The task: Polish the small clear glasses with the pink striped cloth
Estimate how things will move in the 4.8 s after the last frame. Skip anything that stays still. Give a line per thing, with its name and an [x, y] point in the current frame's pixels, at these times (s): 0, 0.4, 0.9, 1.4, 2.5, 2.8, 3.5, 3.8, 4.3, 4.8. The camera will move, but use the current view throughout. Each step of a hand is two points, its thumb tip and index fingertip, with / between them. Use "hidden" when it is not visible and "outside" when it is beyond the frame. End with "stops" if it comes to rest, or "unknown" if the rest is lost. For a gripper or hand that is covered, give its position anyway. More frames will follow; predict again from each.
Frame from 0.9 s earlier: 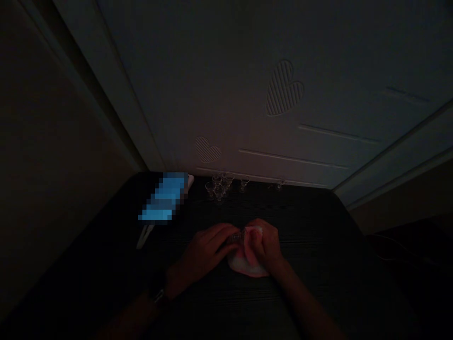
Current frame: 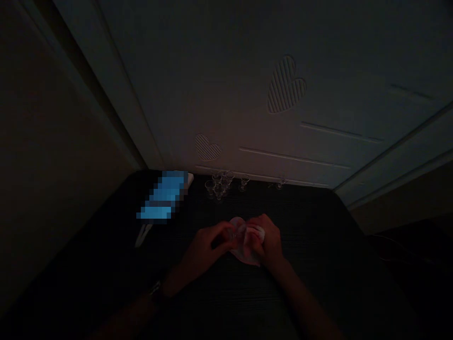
pink striped cloth: [246, 243] [243, 240] [240, 230] [236, 232] [235, 237] [233, 237] stops
small clear glass: [234, 235] [234, 232] [231, 231] [229, 229] [221, 231] [220, 231] [226, 232] [228, 230] [231, 226] [228, 230]
left hand: [235, 243]/[235, 233] [231, 237]/[234, 224] [228, 233]/[231, 220] [229, 233]/[230, 223] [228, 231]/[233, 221] [228, 232]/[232, 222] [228, 235]/[228, 232] [230, 231]/[232, 227] [230, 228]/[231, 223] [224, 234]/[227, 229]
right hand: [249, 234]/[246, 229] [242, 241]/[243, 230] [238, 242]/[239, 228] [239, 241]/[236, 226] [243, 234]/[244, 225] [238, 239]/[237, 225] [237, 242]/[230, 225] [235, 240]/[230, 227] [233, 236]/[232, 228] [235, 236]/[229, 225]

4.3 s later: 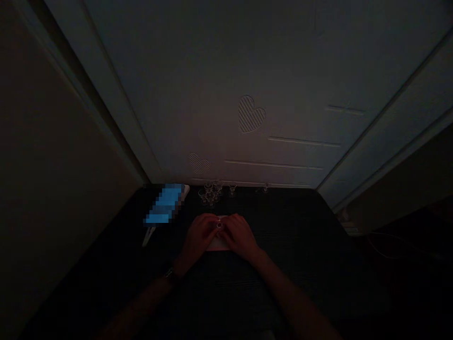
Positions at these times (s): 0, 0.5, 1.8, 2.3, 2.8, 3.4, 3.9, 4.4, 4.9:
right hand: [221, 234]/[220, 228] [223, 234]/[218, 225] [222, 232]/[219, 226] [221, 235]/[218, 228] [222, 235]/[219, 228] [220, 237]/[218, 225] [236, 220]/[233, 218] [237, 221]/[231, 216] [230, 224]/[229, 223]

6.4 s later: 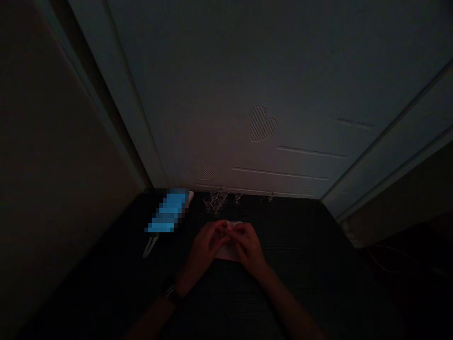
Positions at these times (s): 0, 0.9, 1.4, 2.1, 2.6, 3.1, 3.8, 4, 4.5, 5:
pink striped cloth: [228, 244] [227, 243] [226, 243] [221, 245] [217, 250] [219, 252] stops
small clear glass: [226, 231] [225, 233] [221, 230] [225, 235] [228, 237] [232, 237] [241, 230] stops
left hand: [226, 237]/[227, 224] [228, 239]/[229, 232] [221, 237]/[228, 230] [226, 243]/[230, 236] [220, 236]/[224, 233] [218, 234]/[218, 234] [218, 234]/[223, 227] stops
right hand: [236, 242]/[225, 231] [240, 241]/[230, 231] [238, 241]/[230, 231] [235, 243]/[232, 237] [228, 249]/[227, 236] [227, 248]/[229, 235] [240, 235]/[241, 228] stops

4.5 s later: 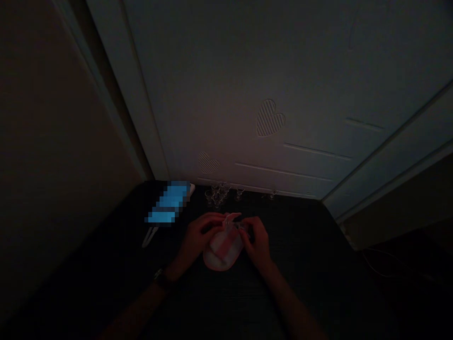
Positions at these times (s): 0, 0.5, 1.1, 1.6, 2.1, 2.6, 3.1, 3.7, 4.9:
pink striped cloth: [223, 245] [223, 245] [222, 245] [224, 250] [223, 252] [225, 248] [226, 253] stops
small clear glass: [240, 227] [240, 226] [240, 228] [239, 227] [238, 229] [240, 227] [236, 228] [236, 232] [225, 231]
left hand: [220, 227]/[226, 224] [220, 226]/[223, 223] [218, 224]/[222, 221] [221, 227]/[225, 220] [220, 226]/[225, 219] [223, 232]/[228, 217] [223, 228]/[227, 218] [226, 232]/[227, 224] [227, 235]/[230, 226]

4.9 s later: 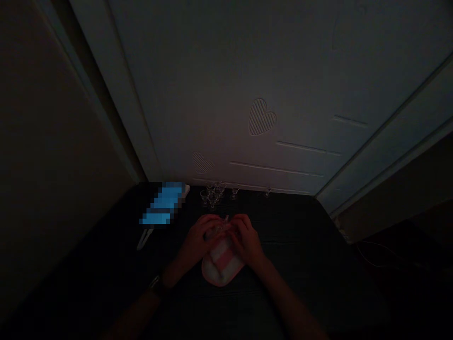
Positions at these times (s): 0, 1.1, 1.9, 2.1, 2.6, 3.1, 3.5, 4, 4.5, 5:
pink striped cloth: [223, 254] [231, 248] stops
right hand: [233, 232]/[229, 224] [241, 223]/[239, 225] [234, 228]/[232, 228] [229, 232]/[227, 228] [233, 227]/[234, 230] [240, 222]/[239, 226] stops

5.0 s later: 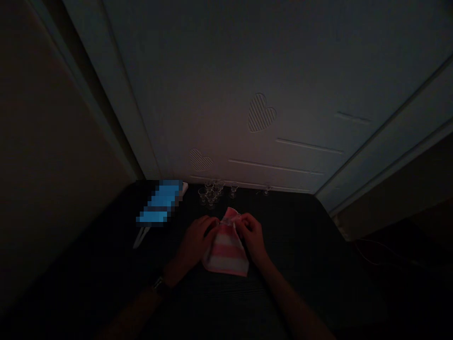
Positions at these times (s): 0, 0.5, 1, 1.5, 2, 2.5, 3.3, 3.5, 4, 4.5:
pink striped cloth: [226, 246] [229, 244] [229, 242] [228, 243] [228, 241] [227, 244] [231, 235] stops
left hand: [219, 229]/[221, 224] [221, 231]/[222, 222] [220, 229]/[222, 223] [221, 230]/[225, 219] [219, 228]/[222, 224] [221, 232]/[222, 239] [223, 231]/[225, 238] [220, 230]/[223, 236] [222, 236]/[227, 233] [220, 238]/[228, 232]
right hand: [239, 221]/[238, 225] [240, 219]/[240, 225] [239, 221]/[237, 224] [239, 220]/[238, 224] [238, 222]/[236, 219] [238, 221]/[237, 224] [233, 228]/[235, 224] [233, 227]/[235, 226] [230, 232]/[230, 230] [228, 233]/[225, 235]

